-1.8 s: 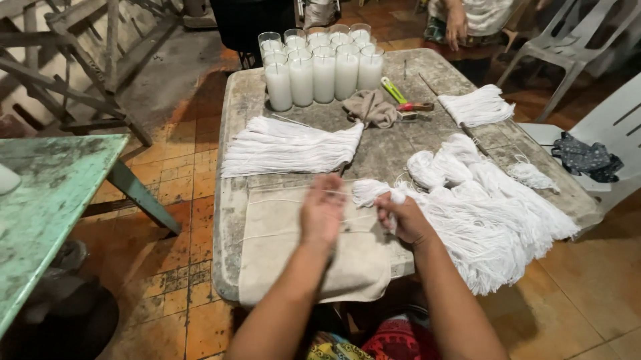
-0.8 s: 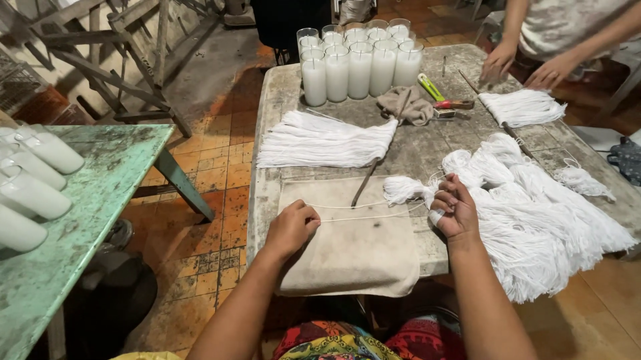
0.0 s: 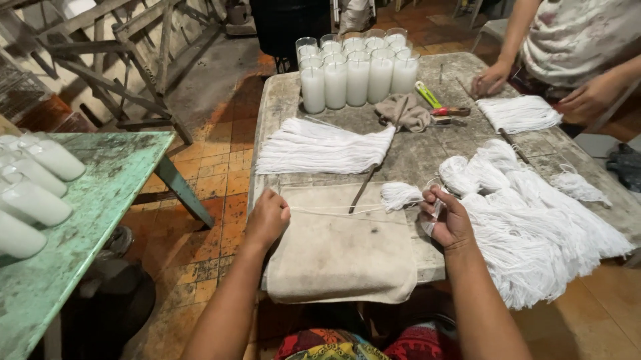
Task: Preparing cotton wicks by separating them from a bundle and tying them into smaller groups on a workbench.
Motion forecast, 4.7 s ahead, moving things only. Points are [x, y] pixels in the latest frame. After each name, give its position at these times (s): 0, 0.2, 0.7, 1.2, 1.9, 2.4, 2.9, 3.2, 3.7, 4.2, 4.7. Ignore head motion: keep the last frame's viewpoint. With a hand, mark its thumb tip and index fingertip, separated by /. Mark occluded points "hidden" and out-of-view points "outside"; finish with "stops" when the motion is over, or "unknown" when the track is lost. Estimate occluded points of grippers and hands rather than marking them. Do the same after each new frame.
looped bunch of white wicks: [431, 220] [435, 211] [403, 198] [410, 204] [397, 224] [400, 225] [408, 201] [409, 201] [411, 201] [412, 200] [419, 201]
white cotton wick strand: [356, 210] [348, 192] [324, 214] [316, 212] [321, 220] [326, 216] [321, 220] stops
left hand: [288, 209]/[284, 209] [272, 201]/[267, 201] [395, 196]/[395, 181] [383, 205]/[382, 200] [395, 215]/[396, 208] [400, 216]/[399, 210] [381, 199]/[379, 195] [386, 200]/[385, 199] [382, 197]/[379, 195] [387, 200]/[387, 198] [382, 203]/[382, 199]
right hand: [436, 190]/[433, 189] [431, 187]/[431, 187] [382, 199]/[389, 195] [381, 205]/[385, 202] [386, 209]/[385, 212] [390, 205]/[386, 207] [388, 198]/[385, 202] [392, 197]/[387, 201] [391, 197]/[389, 202] [389, 199]/[388, 199] [402, 194]/[399, 200]

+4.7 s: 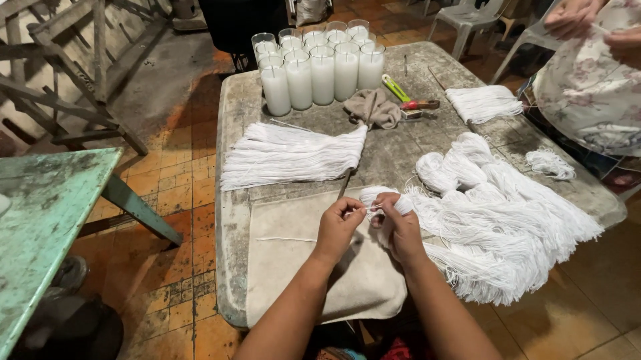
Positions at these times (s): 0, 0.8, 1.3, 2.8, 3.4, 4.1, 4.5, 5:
looped bunch of white wicks: [403, 206] [388, 224] [542, 267] [416, 191] [414, 193] [419, 194] [421, 189] [425, 185]
left hand: [364, 211]/[363, 207] [374, 214]/[373, 208] [362, 198]/[361, 197] [380, 194]/[380, 195] [379, 192]/[380, 189] [392, 207]/[389, 190] [396, 207]/[392, 192] [382, 191]/[383, 183]
right hand: [385, 200]/[382, 207] [379, 222]/[372, 214] [604, 212]/[598, 219] [397, 192]/[395, 190] [402, 203]/[394, 191] [396, 199]/[396, 195] [396, 194]/[398, 190] [398, 193]/[401, 192]

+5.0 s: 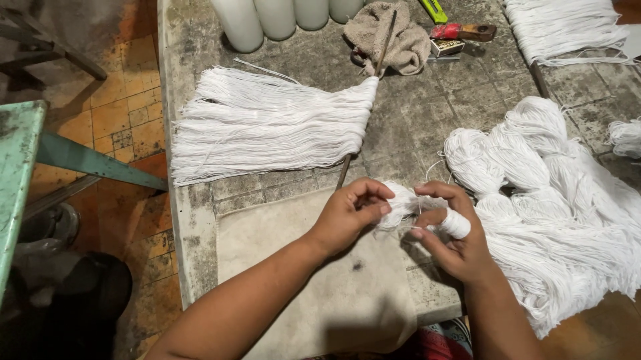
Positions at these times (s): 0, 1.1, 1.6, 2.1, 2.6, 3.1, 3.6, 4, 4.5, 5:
looped bunch of white wicks: [455, 224] [496, 215] [427, 313] [523, 296] [514, 288] [510, 286] [505, 335] [418, 345] [452, 344] [430, 347]
white cotton wick strand: [406, 202] hidden [307, 303] [373, 275] [361, 284] [372, 280] [372, 278] [287, 327] [281, 322] outside
left hand: [389, 209]/[390, 194] [165, 320]/[118, 288] [381, 303]/[385, 297] [207, 275]/[216, 267] [253, 311]/[249, 305] [266, 266]/[265, 264] [247, 272]/[241, 268] outside/[375, 327] [386, 350]/[383, 343] [376, 347]/[374, 342]
right hand: [412, 230]/[416, 228] [453, 205]/[460, 189] [397, 313]/[393, 309] [489, 276]/[486, 278] [487, 270]/[480, 271] [481, 269]/[476, 268] [548, 301]/[537, 291] [378, 340]/[391, 336] [402, 335]/[401, 331] [390, 341]/[391, 341]

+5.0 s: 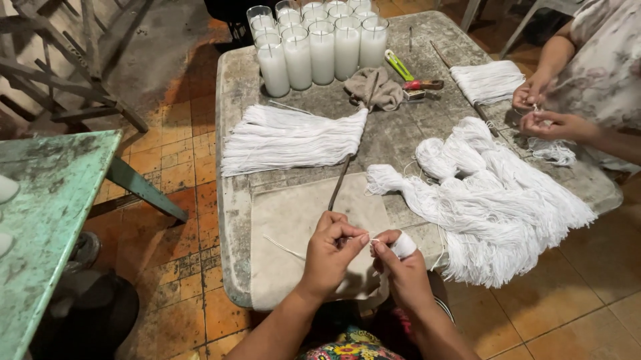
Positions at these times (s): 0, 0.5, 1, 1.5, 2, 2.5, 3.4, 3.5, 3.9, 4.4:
looped bunch of white wicks: [403, 246] [411, 254] [425, 256] [426, 259] [412, 263] [473, 199] [410, 178] [407, 182] [397, 195] [409, 188]
white cotton wick strand: [298, 256] [301, 256] [364, 263] [377, 262] [333, 264] hidden hidden hidden hidden hidden
left hand: [366, 237]/[364, 234] [366, 254]/[366, 250] [367, 268]/[364, 262] [375, 265]/[375, 259] [394, 282]/[399, 276] [365, 224]/[360, 229] [328, 127]/[331, 128] [352, 170]/[355, 170] [374, 197]/[367, 193] outside
right hand: [376, 245]/[377, 248] [378, 251]/[379, 248] [400, 256]/[396, 264] [411, 260]/[405, 270] [378, 281]/[413, 207] [560, 158]/[558, 133] [413, 199]/[411, 198] [410, 204]/[404, 197] [387, 217]/[383, 202] [394, 196]/[391, 190]

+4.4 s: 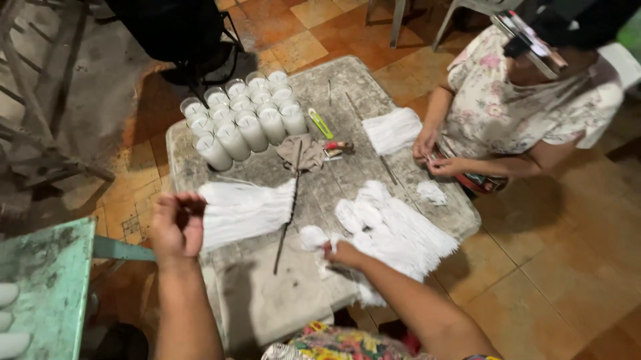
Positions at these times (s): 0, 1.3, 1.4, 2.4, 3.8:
looped bunch of white wicks: [334, 246] [389, 166] [383, 172] [486, 261] [436, 219]
white cotton wick strand: hidden hidden hidden [445, 290] [409, 323]
left hand: [172, 197]/[182, 198] [281, 220]/[268, 220] [295, 206]/[288, 203] [433, 300]/[433, 289] [404, 345]/[404, 334]
right hand: [322, 257]/[322, 249] [378, 182]/[377, 183] [375, 188]/[375, 189] [470, 287]/[451, 284] [401, 210]/[406, 206]

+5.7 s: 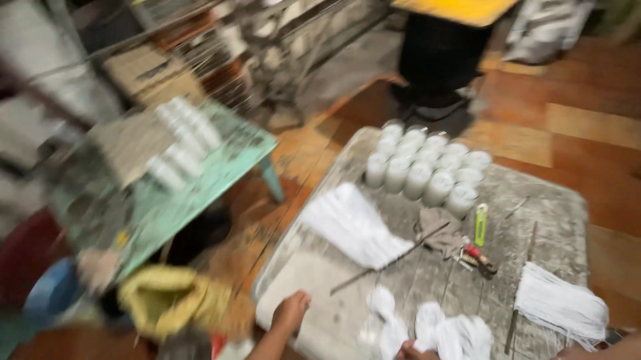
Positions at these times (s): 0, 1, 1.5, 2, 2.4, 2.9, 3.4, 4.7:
white cotton wick strand: hidden hidden [326, 325] [345, 323] [334, 320] [337, 322] [337, 327] [287, 309]

